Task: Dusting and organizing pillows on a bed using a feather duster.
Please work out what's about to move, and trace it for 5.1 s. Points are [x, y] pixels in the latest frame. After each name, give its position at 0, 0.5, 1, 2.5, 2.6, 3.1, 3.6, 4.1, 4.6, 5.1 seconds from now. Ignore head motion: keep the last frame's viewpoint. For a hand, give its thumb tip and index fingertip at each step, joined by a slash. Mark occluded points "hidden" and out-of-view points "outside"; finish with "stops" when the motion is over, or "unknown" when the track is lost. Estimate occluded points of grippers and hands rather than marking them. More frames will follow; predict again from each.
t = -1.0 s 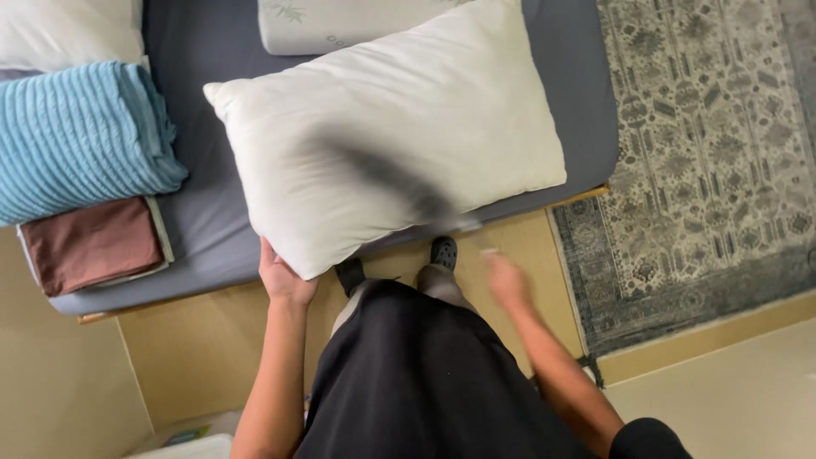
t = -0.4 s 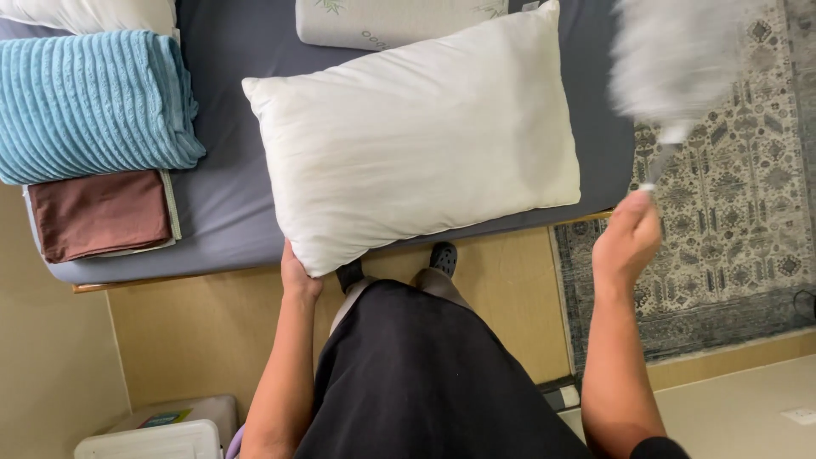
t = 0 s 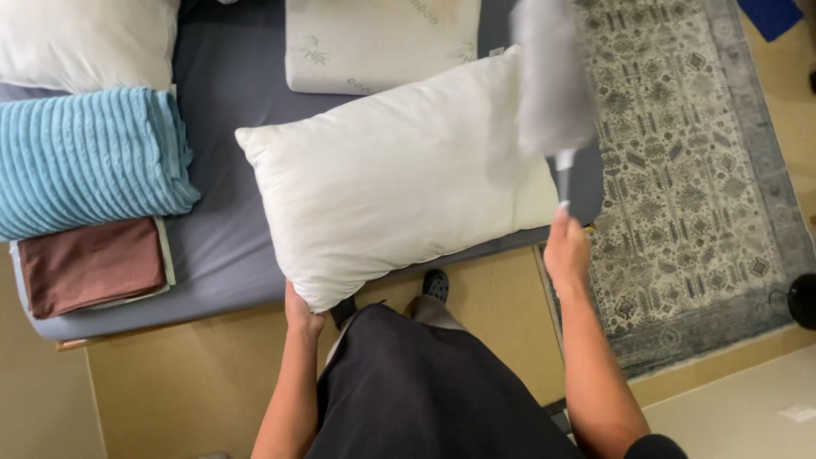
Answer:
gray feather duster: [557, 96] [652, 180] [423, 221] [299, 184] [293, 177] [391, 85] [491, 100] [313, 178] [567, 84] [471, 167]
left hand: [289, 271]/[307, 260] [295, 248]/[318, 237] [302, 252]/[321, 247] [303, 301]/[278, 286] [303, 300]/[276, 275] [305, 281]/[285, 263] [298, 261]/[284, 258] [306, 266]/[292, 262] [297, 249]/[314, 241] [281, 233]/[302, 226]
right hand: [546, 220]/[541, 234] [536, 272]/[523, 287] [490, 304]/[492, 312] [389, 221]/[409, 233] [390, 206]/[412, 218] [426, 204]/[440, 230] [470, 231]/[472, 246] [415, 230]/[422, 242] [602, 187]/[593, 214] [529, 255]/[527, 273]

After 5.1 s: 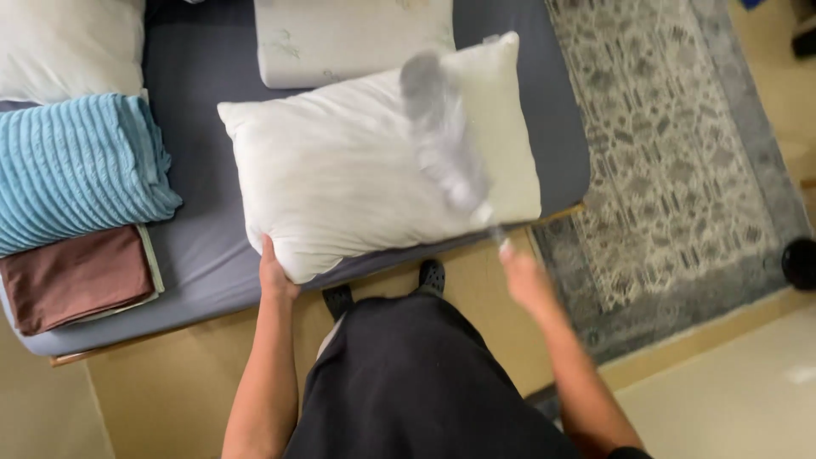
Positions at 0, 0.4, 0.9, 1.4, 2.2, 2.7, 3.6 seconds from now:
white rectangular pillow: [383, 159] [378, 153] [375, 154] [374, 154] [376, 156] [389, 156] [369, 175]
gray feather duster: [453, 153] [464, 198] [451, 184] [472, 157] [475, 147] [494, 76] [485, 38]
left hand: [265, 234]/[287, 225] [271, 235]/[291, 231] [268, 236]/[289, 235] [269, 254]/[292, 245] [291, 273]/[296, 271] [288, 288]/[286, 286] [288, 310]/[279, 310]
right hand: [517, 239]/[517, 257] [484, 305]/[485, 320] [457, 298]/[455, 319] [421, 280]/[423, 300] [485, 263]/[489, 280] [518, 165]/[522, 184] [467, 107]/[469, 115]

